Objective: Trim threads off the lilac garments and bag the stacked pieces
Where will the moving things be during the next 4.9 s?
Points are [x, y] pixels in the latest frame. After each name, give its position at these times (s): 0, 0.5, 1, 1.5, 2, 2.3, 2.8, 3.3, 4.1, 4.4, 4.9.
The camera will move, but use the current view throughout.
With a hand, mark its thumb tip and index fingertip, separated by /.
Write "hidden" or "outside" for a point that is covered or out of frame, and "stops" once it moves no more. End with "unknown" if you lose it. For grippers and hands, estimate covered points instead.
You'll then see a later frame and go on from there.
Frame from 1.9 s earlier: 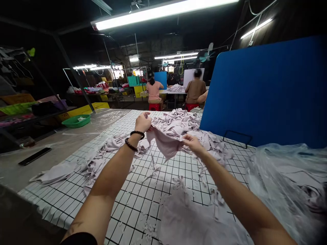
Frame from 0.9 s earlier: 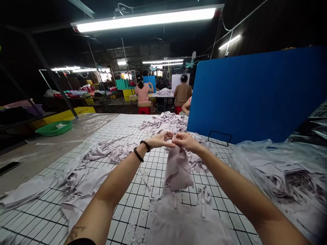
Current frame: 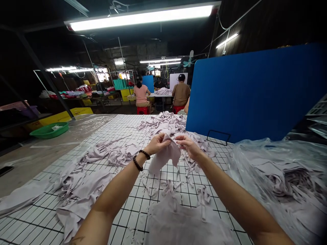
lilac camisole with scalloped hem: [166, 154] [167, 167] [171, 157] [179, 160] [191, 123] [191, 134] [192, 194] [192, 232] [192, 233] [190, 225] [189, 231]
left hand: [171, 142]/[169, 141] [164, 162]/[164, 158] [154, 160]/[152, 161] [154, 150]/[156, 143] [168, 112]/[170, 109] [169, 127]/[169, 128] [160, 187]/[163, 186] [153, 244]/[160, 243] [173, 236]/[177, 221] outside/[214, 241] [214, 231]/[215, 227]
right hand: [177, 142]/[176, 140] [175, 136]/[179, 137] [186, 137]/[188, 134] [199, 152]/[203, 151] [215, 115]/[219, 115] [216, 127]/[220, 127] [225, 198]/[228, 200] outside [220, 233]/[216, 223] [203, 185]/[204, 184] [197, 169]/[199, 170]

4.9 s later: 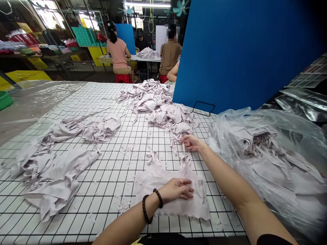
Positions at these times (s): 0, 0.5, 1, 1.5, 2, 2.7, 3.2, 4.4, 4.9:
left hand: [192, 188]/[192, 183] [170, 161]/[186, 171] [185, 176]/[191, 178] [186, 180]/[185, 176] [184, 184]/[182, 181] [184, 183]/[181, 183] [182, 183]/[181, 184] [184, 181]/[182, 182] [185, 183]/[182, 185]
right hand: [181, 139]/[183, 141] [182, 169]/[178, 171] [194, 173]/[188, 172] [188, 174]/[191, 177] [185, 177]/[184, 178] [183, 180]/[182, 180] [184, 183]/[188, 186] [183, 180]/[189, 181] [185, 181]/[190, 182]

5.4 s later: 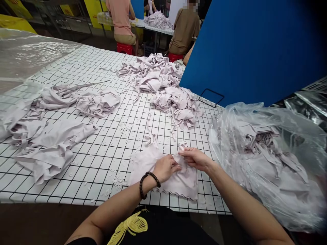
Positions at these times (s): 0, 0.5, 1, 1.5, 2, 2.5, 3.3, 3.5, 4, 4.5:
left hand: [181, 168]/[177, 167] [177, 170]/[175, 162] [156, 158]/[159, 154] [143, 148]/[157, 151] [153, 151]/[157, 154] [155, 154]/[157, 149] [156, 156]/[157, 158] [155, 159]/[153, 156] [154, 161]/[151, 159] [154, 161]/[151, 160]
right hand: [181, 153]/[185, 155] [167, 134]/[172, 138] [146, 125]/[147, 127] [145, 125]/[143, 123] [158, 146]/[157, 145] [155, 148]/[155, 151] [156, 156]/[157, 156] [155, 154]/[157, 156] [152, 157]/[154, 160] [154, 156]/[154, 159]

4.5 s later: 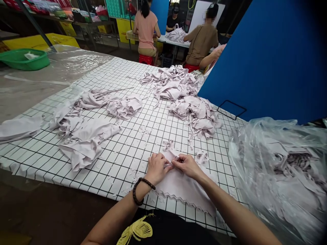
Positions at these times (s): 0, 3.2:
lilac camisole with scalloped hem: [181, 184] [188, 176]
left hand: [173, 166]/[170, 165] [172, 173]/[178, 163]

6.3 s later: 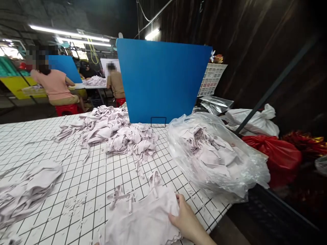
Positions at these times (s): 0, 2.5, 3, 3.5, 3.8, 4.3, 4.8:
lilac camisole with scalloped hem: [143, 219] [231, 139] [237, 148] [236, 155] [241, 152] [240, 148] [241, 149]
stack of lilac camisoles: [143, 223] [232, 142] [238, 151] [237, 157] [243, 153] [241, 150] [243, 150]
right hand: [171, 214]/[173, 199] [241, 130]/[242, 130] [242, 143]/[241, 143] [245, 152]/[242, 148] [229, 169]/[229, 157] [239, 158]/[234, 156] [234, 166]/[231, 161]

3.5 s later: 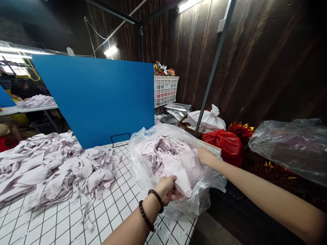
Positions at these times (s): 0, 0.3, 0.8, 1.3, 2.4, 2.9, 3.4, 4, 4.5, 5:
lilac camisole with scalloped hem: [181, 169] [179, 168] [176, 165] [177, 166] [183, 167] [180, 177] [100, 232] stops
stack of lilac camisoles: [182, 172] [179, 171] [176, 168] [177, 169] [181, 170] [180, 180] [95, 240] stops
left hand: [177, 176]/[178, 179] [178, 169]/[181, 173] [182, 188]/[185, 178] [177, 195]/[175, 193] [169, 169]/[170, 168] [164, 170]/[173, 162] [174, 202]/[175, 182] outside outside outside
right hand: [197, 157]/[194, 153] [183, 183]/[182, 169] [190, 167]/[187, 165] [187, 177]/[185, 172] [181, 191]/[178, 184] [192, 168]/[190, 167] [185, 158]/[178, 153] outside outside outside

